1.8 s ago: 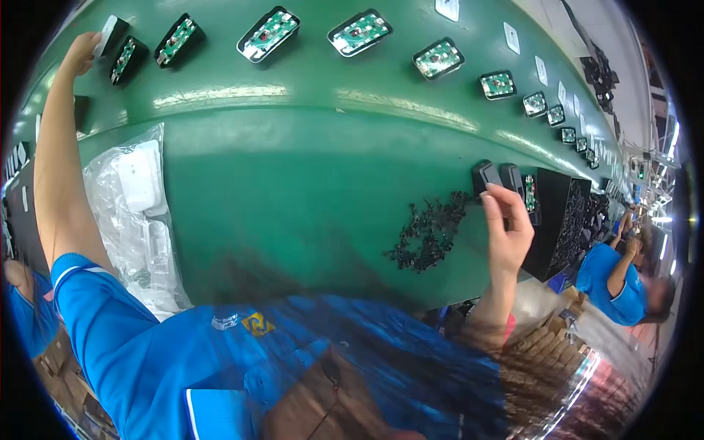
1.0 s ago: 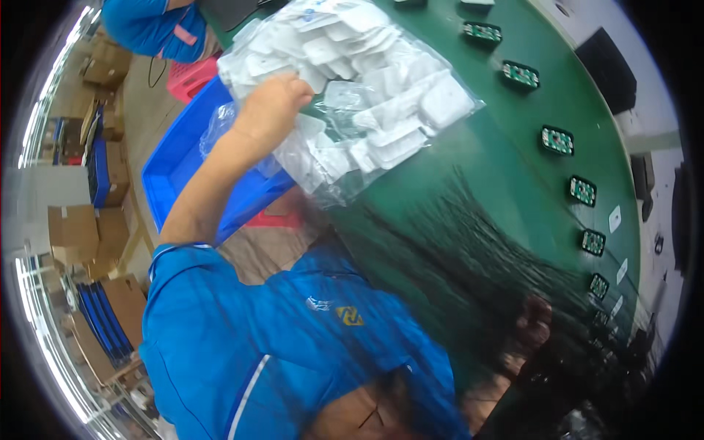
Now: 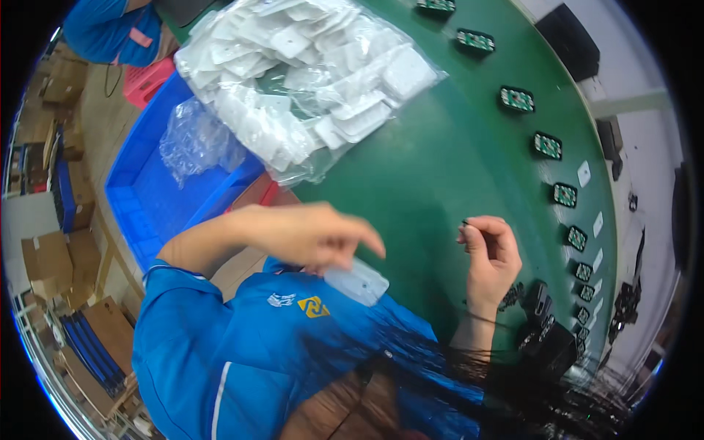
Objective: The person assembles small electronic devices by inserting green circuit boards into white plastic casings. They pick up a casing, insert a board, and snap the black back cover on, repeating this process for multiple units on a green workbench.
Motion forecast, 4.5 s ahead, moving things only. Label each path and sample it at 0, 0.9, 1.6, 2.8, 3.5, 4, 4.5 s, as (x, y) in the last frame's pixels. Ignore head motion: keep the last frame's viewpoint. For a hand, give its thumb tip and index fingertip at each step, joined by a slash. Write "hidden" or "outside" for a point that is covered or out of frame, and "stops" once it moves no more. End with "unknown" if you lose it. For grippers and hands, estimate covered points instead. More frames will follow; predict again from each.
white plastic cover: (356, 282) (433, 235) (451, 246) (453, 236) (450, 124) (408, 5) (469, 71)
small black plastic button: (464, 223) (447, 241) (456, 239) hidden (443, 118) (406, 2) (433, 54)
black casing with green circuit board: (436, 5) (436, 5) (436, 5) (436, 5) (436, 5) (427, 2) (500, 202)
left hand: (345, 258)/(369, 251) (430, 245)/(431, 231) (448, 243)/(454, 240) (431, 231)/(432, 228) (421, 97)/(430, 88) outside (479, 53)/(482, 55)
right hand: (467, 229)/(471, 225) (452, 244)/(460, 243) (462, 247)/(469, 247) (463, 244)/(477, 247) (472, 152)/(485, 135) (426, 15)/outside (510, 196)/(511, 191)

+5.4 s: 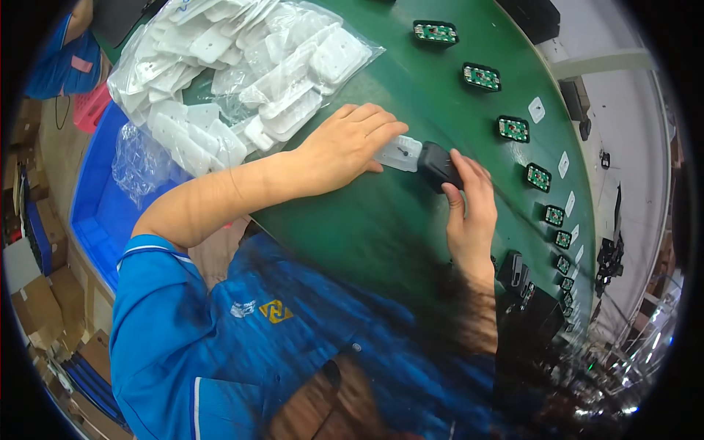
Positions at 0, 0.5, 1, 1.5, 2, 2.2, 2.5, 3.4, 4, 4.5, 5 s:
white plastic cover: (398, 153) hidden hidden hidden outside (399, 33) (408, 45) outside outside stops
black casing with green circuit board: (438, 165) (402, 158) (403, 160) (415, 149) hidden hidden hidden hidden outside stops
black casing with green circuit board: outside outside outside outside outside outside outside outside outside (547, 142) (571, 151)
left hand: (374, 165)/(404, 127) (357, 162)/(393, 145) (361, 172)/(393, 147) (393, 162)/(401, 137) outside (379, 28)/(371, 31) (399, 50)/(391, 46) outside outside (520, 114)/(554, 123) (518, 113)/(518, 80)
right hand: (447, 184)/(456, 153) (418, 173)/(412, 143) (423, 175)/(408, 148) (425, 150)/(417, 127) (480, 124)/(474, 112) (471, 100)/(480, 78) (414, 39)/(408, 33) (533, 233)/(536, 226) (495, 289)/(498, 285) (560, 159)/(536, 136) (581, 158)/(568, 147)

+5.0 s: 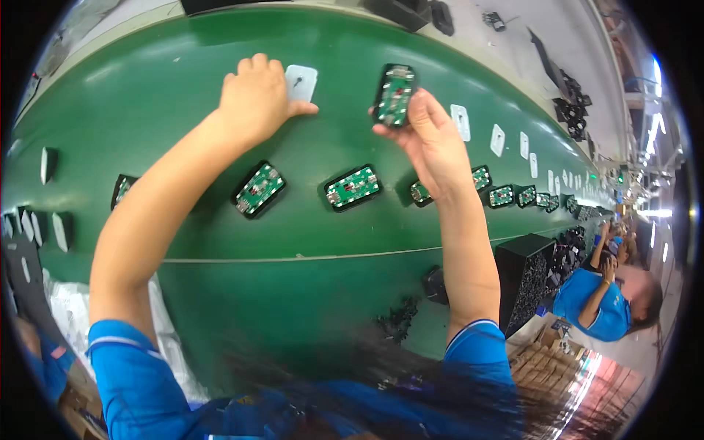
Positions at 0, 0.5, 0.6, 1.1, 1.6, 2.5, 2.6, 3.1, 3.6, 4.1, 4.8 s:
black casing with green circuit board: (394, 96) (366, 65) (372, 47) (307, 78) (283, 91) (278, 36) hidden hidden hidden (170, 95) (170, 95)
white plastic cover: (299, 84) (311, 81) (316, 76) (294, 95) (290, 104) (284, 55) (229, 56) (175, 86) (159, 80) stops
black casing with green circuit board: (259, 189) (259, 189) (259, 189) (259, 189) (259, 189) (259, 189) (259, 189) (213, 161) (395, 145) (405, 126) (368, 87)
white plastic cover: (460, 122) (460, 122) (460, 122) (460, 122) (460, 122) (460, 122) (460, 122) (460, 122) (460, 122) (395, 75) hidden
left hand: (302, 107)/(270, 72) (297, 100)/(283, 74) (315, 100)/(287, 71) (256, 95)/(274, 53) (245, 104)/(279, 76) (275, 59)/(270, 53) (235, 57)/(234, 60) (180, 86)/(174, 100) (277, 44)/(256, 33) (383, 110)/(359, 76) (329, 81)/(370, 60)
right hand: (417, 93)/(391, 86) (379, 82)/(383, 50) (381, 67)/(386, 38) (329, 89)/(329, 60) (306, 95)/(309, 66) (307, 47)/(316, 39) (246, 92)/(252, 70) (189, 188)/(174, 142) (388, 123)/(396, 128) (413, 128)/(421, 114) (383, 92)/(383, 70)

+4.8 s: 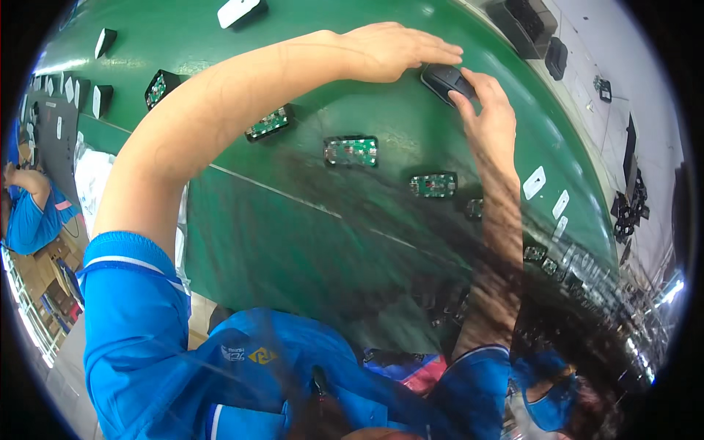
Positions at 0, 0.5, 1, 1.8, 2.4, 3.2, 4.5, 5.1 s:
black casing with green circuit board: (445, 81) (437, 83) (435, 84) (435, 78) (461, 68) (444, 38) stops
white plastic cover: hidden hidden hidden hidden (453, 68) (436, 26) stops
black casing with green circuit board: (267, 122) (267, 122) (267, 122) (267, 122) hidden hidden (332, 226) (341, 253)
white plastic cover: (502, 143) (502, 143) (502, 143) (502, 143) (502, 143) (502, 143) (492, 130) (476, 119)
left hand: (409, 61)/(456, 60) (408, 67)/(440, 66) (412, 72)/(436, 61) (406, 68)/(436, 60) (439, 70)/(438, 48) outside (480, 142)/(452, 104) (475, 137)/(477, 99)
right hand: (455, 95)/(464, 74) (446, 92)/(452, 70) (449, 89)/(450, 68) (441, 89)/(449, 70) (460, 58)/(458, 51) (343, 110)/(345, 84) (315, 242)/(331, 214) (350, 270)/(358, 243)

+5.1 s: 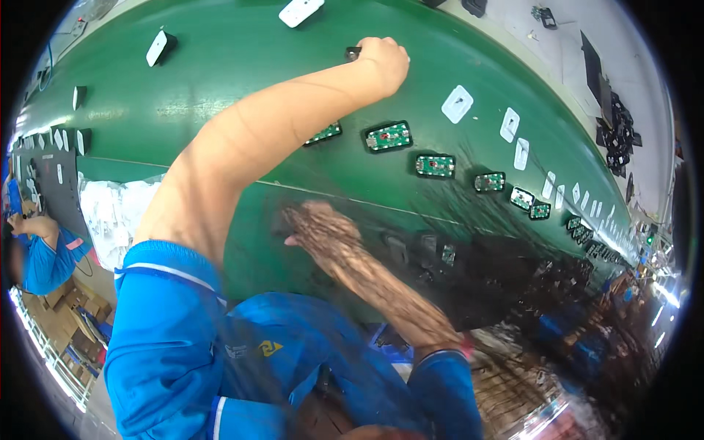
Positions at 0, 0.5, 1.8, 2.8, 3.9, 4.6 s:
black casing with green circuit board: (288, 220) (410, 77) (382, 59) hidden (189, 82) (189, 82)
white plastic cover: (378, 70) (367, 67) (373, 69) (192, 78) (177, 78) (177, 78)
black casing with green circuit board: (353, 53) (353, 53) (353, 53) (168, 113) (491, 103) (445, 86)
white plastic cover: (456, 103) (456, 103) (456, 103) (456, 103) (449, 87) (435, 94)
left hand: (398, 90)/(389, 55) (343, 60)/(381, 39) (348, 58)/(359, 44) (191, 80)/(185, 86) (441, 106)/(433, 74) (402, 66)/(447, 70)
right hand: (298, 233)/(299, 207) (417, 95)/(424, 67) (380, 58)/(383, 43) (272, 92)/(276, 85) (491, 115)/(503, 102) (454, 94)/(456, 73)

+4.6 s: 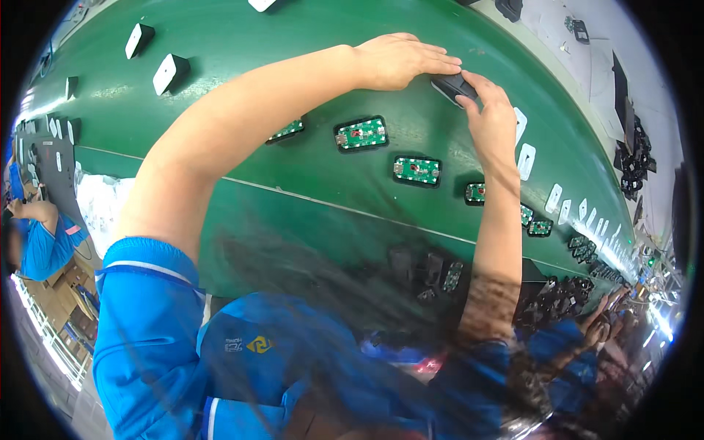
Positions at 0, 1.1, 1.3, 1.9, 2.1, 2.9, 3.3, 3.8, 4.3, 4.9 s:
black casing with green circuit board: (453, 88) (467, 75) (442, 59) (312, 6) outside hidden hidden hidden hidden hidden
white plastic cover: (442, 93) (459, 76) (433, 46) outside outside outside outside hidden hidden hidden
black casing with green circuit board: (204, 115) (204, 115) hidden hidden hidden (270, 121) (273, 134) (257, 129) (235, 95) (224, 78)
left hand: (407, 62)/(457, 70) (451, 75)/(453, 52) (435, 51)/(419, 39) (320, 5)/outside (201, 100)/(181, 73) (278, 139)/(269, 97) (285, 132)/(278, 101) (254, 122)/(249, 97) (233, 91)/(215, 64) (219, 79)/(195, 51)
right hand: (462, 97)/(467, 74) (476, 68)/(473, 64) (491, 84)/(486, 78) (433, 121)/(433, 105) (383, 150)/(384, 132) (364, 202)/(352, 182) (352, 338)/(349, 335) (334, 277)/(334, 274) (311, 276)/(311, 273) (284, 291)/(285, 288)

